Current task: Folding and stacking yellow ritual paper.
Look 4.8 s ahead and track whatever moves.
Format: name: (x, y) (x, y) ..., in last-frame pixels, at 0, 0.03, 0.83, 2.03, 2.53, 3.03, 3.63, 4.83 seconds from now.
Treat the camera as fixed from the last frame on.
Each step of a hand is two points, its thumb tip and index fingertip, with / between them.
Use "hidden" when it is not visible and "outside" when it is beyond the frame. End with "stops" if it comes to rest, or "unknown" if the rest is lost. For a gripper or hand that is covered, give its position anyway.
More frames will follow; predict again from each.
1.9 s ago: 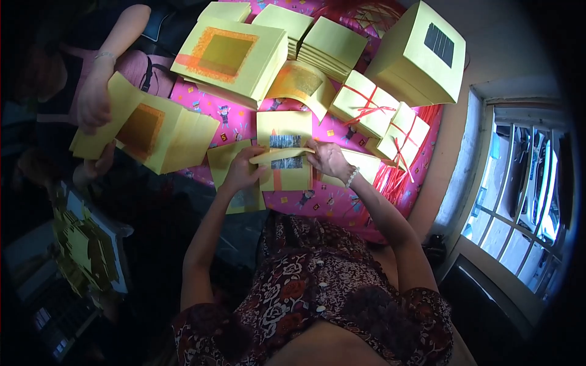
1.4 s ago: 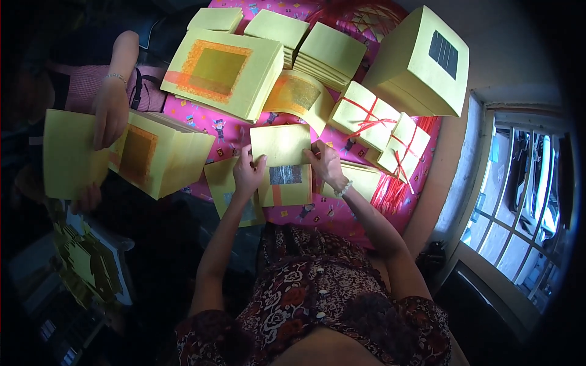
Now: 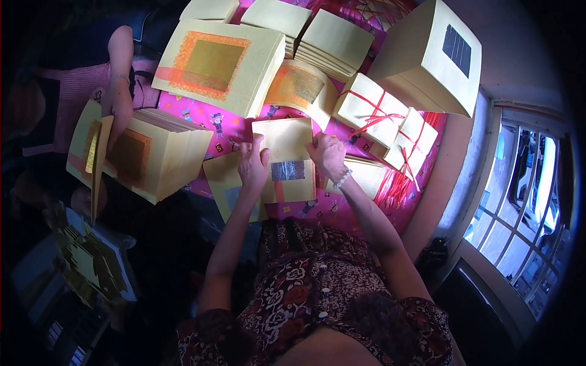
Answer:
yellow paper sheets with silver foil: (283, 140) (283, 140) (284, 138) (284, 140) (282, 140) (283, 140) (284, 139) (352, 173)
left hand: (267, 150)/(262, 138) (267, 150)/(262, 138) (285, 152)/(275, 140) (270, 156)/(264, 156) (263, 156)/(262, 154) (263, 154)/(263, 151) (270, 149)/(268, 150) (327, 180)/(320, 160)
right hand: (308, 145)/(317, 146) (308, 145)/(317, 145) (303, 144)/(315, 139) (297, 156)/(296, 148) (287, 157)/(296, 148) (291, 153)/(299, 148) (290, 150)/(294, 138) (360, 171)/(362, 169)

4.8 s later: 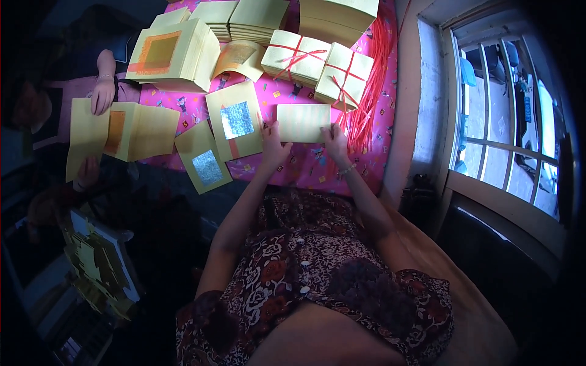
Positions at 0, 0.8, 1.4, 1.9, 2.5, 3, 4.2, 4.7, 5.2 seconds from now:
yellow paper sheets with silver foil: (235, 121) (235, 121) (235, 121) (235, 121) (237, 119) (239, 119) (233, 119) (237, 108) (238, 109)
left hand: (287, 139)/(276, 120) (287, 141)/(274, 121) (286, 144)/(273, 121) (248, 158)/(241, 142) (239, 158)/(237, 150) (239, 153)/(239, 151) (226, 135)/(222, 129) (223, 117)/(218, 120) (223, 117)/(213, 114)
right hand: (323, 128)/(326, 127) (320, 127)/(329, 127) (321, 128)/(328, 128) (315, 130)/(324, 123) (266, 155)/(260, 140) (266, 150)/(267, 142) (259, 138)/(260, 127) (254, 103)/(264, 102) (256, 103)/(267, 102)

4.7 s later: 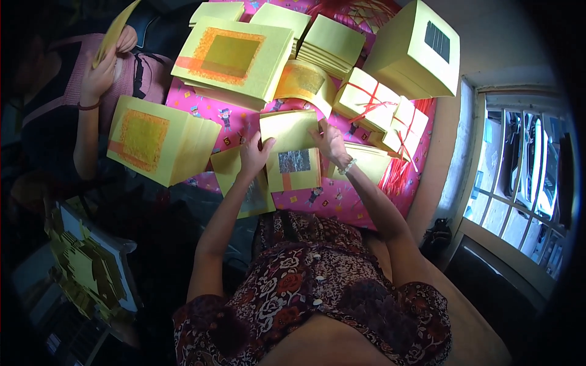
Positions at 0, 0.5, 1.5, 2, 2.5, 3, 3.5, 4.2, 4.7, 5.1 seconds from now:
left hand: (274, 139)/(265, 139) (273, 137)/(261, 132) (273, 137)/(262, 128) (278, 137)/(275, 132) (287, 142)/(279, 128) (288, 143)/(280, 129) (287, 144)/(280, 128) (271, 144)/(266, 143) (266, 148)/(261, 151) (261, 139)/(261, 141)
right hand: (310, 131)/(318, 130) (308, 129)/(318, 130) (307, 128)/(317, 128) (306, 127)/(317, 127) (307, 128)/(318, 124) (295, 149)/(302, 143) (298, 148)/(302, 143) (296, 144)/(301, 138) (292, 151)/(296, 141) (289, 148)/(289, 142)

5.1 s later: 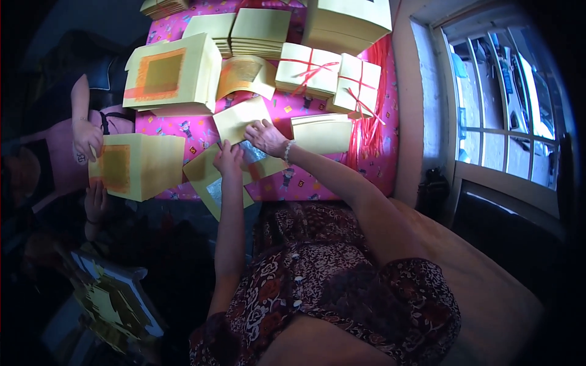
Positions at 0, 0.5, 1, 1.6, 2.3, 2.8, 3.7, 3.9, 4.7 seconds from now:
yellow paper sheets with silver foil: (242, 120) (263, 148) (323, 139) (320, 137) (318, 137) (319, 137) (323, 133) stops
left hand: (226, 139)/(228, 141) (241, 171)/(237, 164) (297, 154)/(287, 145) (300, 154)/(286, 136) (298, 156)/(283, 134) (297, 154)/(284, 133) (287, 165)/(268, 139) (264, 178)/(253, 160) (257, 174)/(256, 170)
right hand: (254, 141)/(252, 135) (283, 154)/(293, 133) (338, 143)/(346, 132) (332, 140)/(339, 129) (333, 140)/(342, 130) (330, 142)/(340, 136) (343, 136)/(352, 133) (330, 146)/(339, 139) (278, 170)/(277, 160)

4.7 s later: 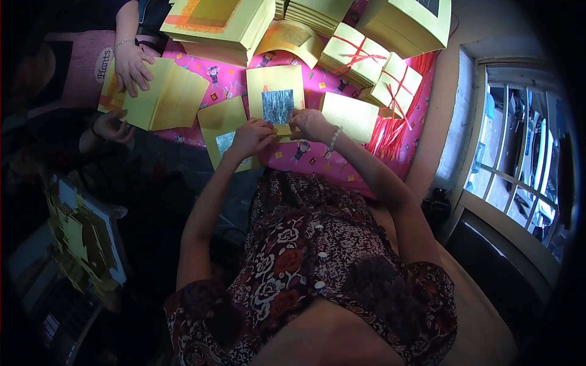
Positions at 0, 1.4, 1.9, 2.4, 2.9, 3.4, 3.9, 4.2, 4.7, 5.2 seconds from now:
yellow paper sheets with silver foil: (277, 102) (276, 102) (276, 100) (276, 88) stops
left hand: (272, 138)/(272, 133) (272, 130)/(271, 130) (262, 122)/(261, 105) (264, 98)/(249, 87) (264, 97)/(256, 82) (264, 98)/(257, 85) (264, 98)/(256, 85) (265, 99)/(257, 86) (268, 99)/(265, 85) (273, 103)/(272, 87)
right hand: (294, 140)/(296, 130) (292, 134)/(294, 127) (293, 122)/(296, 117) (299, 92)/(307, 90) (297, 92)/(307, 91) stops

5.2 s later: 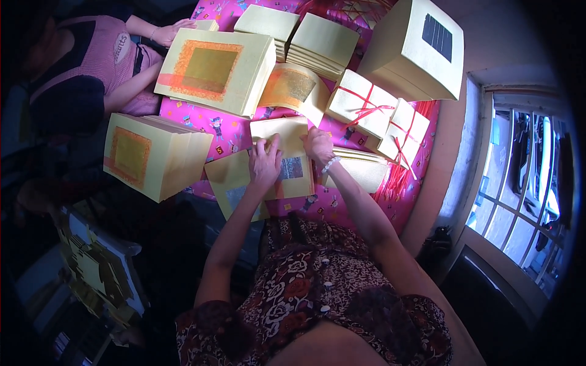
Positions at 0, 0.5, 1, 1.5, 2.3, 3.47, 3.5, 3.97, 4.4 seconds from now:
yellow paper sheets with silver foil: (283, 135) (279, 136) (282, 135) (280, 135) (280, 133) (356, 173) (355, 172) (350, 165) (348, 164)
left hand: (279, 152)/(277, 136) (280, 151)/(276, 133) (282, 152)/(276, 134) (268, 155)/(262, 154) (264, 154)/(261, 154) (331, 187)/(323, 177) (334, 186)/(324, 176) (329, 177)/(320, 161) (328, 174)/(315, 161)
right hand: (300, 136)/(310, 139) (297, 140)/(309, 134) (296, 153)/(298, 145) (294, 152)/(298, 145) (294, 151)/(295, 142) (371, 180)/(383, 169) (373, 179)/(384, 168) (367, 168)/(376, 158) (366, 169)/(374, 158)

